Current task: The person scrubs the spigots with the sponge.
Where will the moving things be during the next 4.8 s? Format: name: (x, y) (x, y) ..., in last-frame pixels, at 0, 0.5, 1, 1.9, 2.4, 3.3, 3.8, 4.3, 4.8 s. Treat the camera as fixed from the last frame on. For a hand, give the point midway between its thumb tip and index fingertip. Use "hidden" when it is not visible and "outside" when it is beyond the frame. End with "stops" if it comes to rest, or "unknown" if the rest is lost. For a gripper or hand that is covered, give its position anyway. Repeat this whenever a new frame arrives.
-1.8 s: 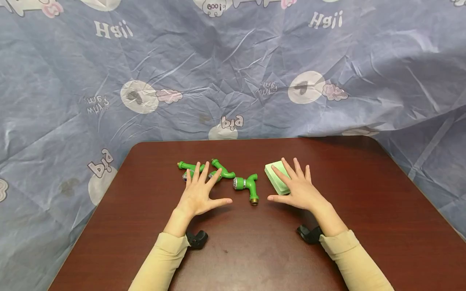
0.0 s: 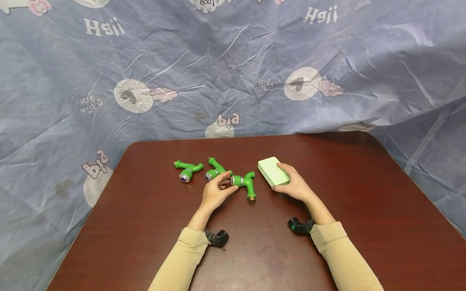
green spigot with chrome knob: (245, 181) (245, 183) (243, 177) (231, 173) (243, 170) (233, 170) (235, 168) (239, 167) (234, 165)
light green sponge: (273, 171) (272, 171) (266, 168) (252, 172) (268, 158) (258, 168) (262, 165) (268, 162) (266, 171)
left hand: (239, 179) (241, 182) (237, 179) (237, 173) (236, 172) (235, 172) (233, 170) (232, 170) (229, 168)
right hand: (281, 175) (279, 175) (275, 175) (262, 183) (274, 169) (270, 176) (275, 175) (279, 171) (278, 178)

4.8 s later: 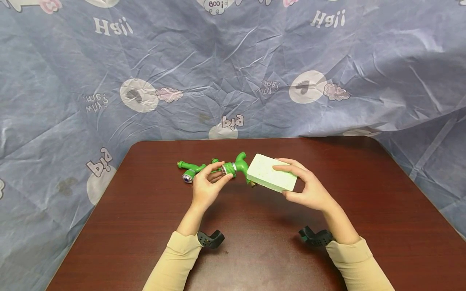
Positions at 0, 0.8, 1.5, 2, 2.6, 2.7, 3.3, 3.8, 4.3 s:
light green sponge: (272, 173) (275, 165) (271, 168) (271, 166) (276, 163) (273, 165) (263, 171) (265, 168) (274, 161)
right hand: (284, 181) (285, 174) (281, 176) (282, 174) (286, 172) (284, 174) (274, 181) (275, 179) (281, 173)

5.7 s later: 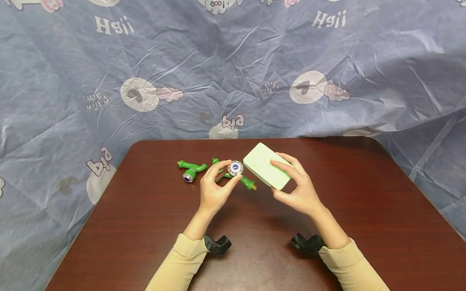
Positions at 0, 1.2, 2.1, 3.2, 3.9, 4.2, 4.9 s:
green spigot with chrome knob: (238, 172) (242, 179) (239, 175) (237, 174) (241, 180) (243, 181) (247, 181)

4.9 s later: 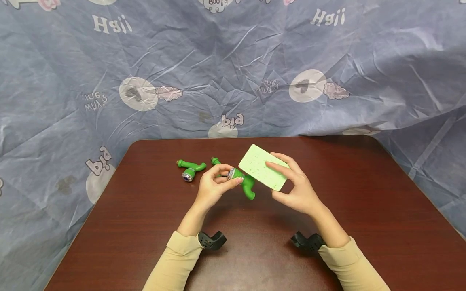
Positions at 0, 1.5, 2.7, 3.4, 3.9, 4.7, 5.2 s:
green spigot with chrome knob: (246, 180) (246, 188) (245, 181) (235, 181) (249, 177) (240, 173) (243, 173)
light green sponge: (264, 167) hidden (261, 169) (257, 173) (274, 160) (266, 167) (269, 164)

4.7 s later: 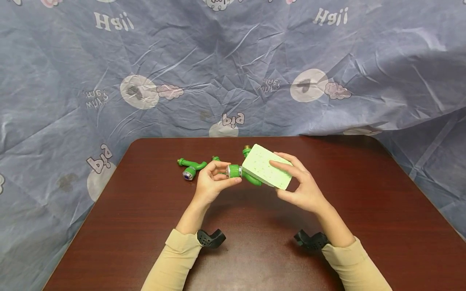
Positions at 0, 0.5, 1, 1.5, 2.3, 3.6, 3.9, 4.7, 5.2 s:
light green sponge: (267, 167) (270, 163) (264, 168) (265, 166) (269, 164) (263, 167) (265, 166) (272, 163) (275, 160)

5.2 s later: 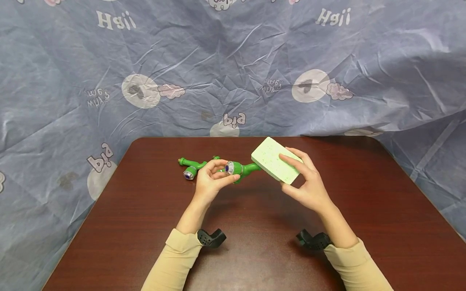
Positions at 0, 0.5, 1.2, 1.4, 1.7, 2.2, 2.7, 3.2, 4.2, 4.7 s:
light green sponge: (277, 160) (279, 158) (272, 163) (266, 167) (264, 168) (264, 168) (266, 166) (265, 168) (267, 165) (270, 163)
right hand: (287, 171) (288, 170) (282, 174) (278, 177) (276, 179) (276, 179) (278, 177) (278, 178) (279, 176) (280, 174)

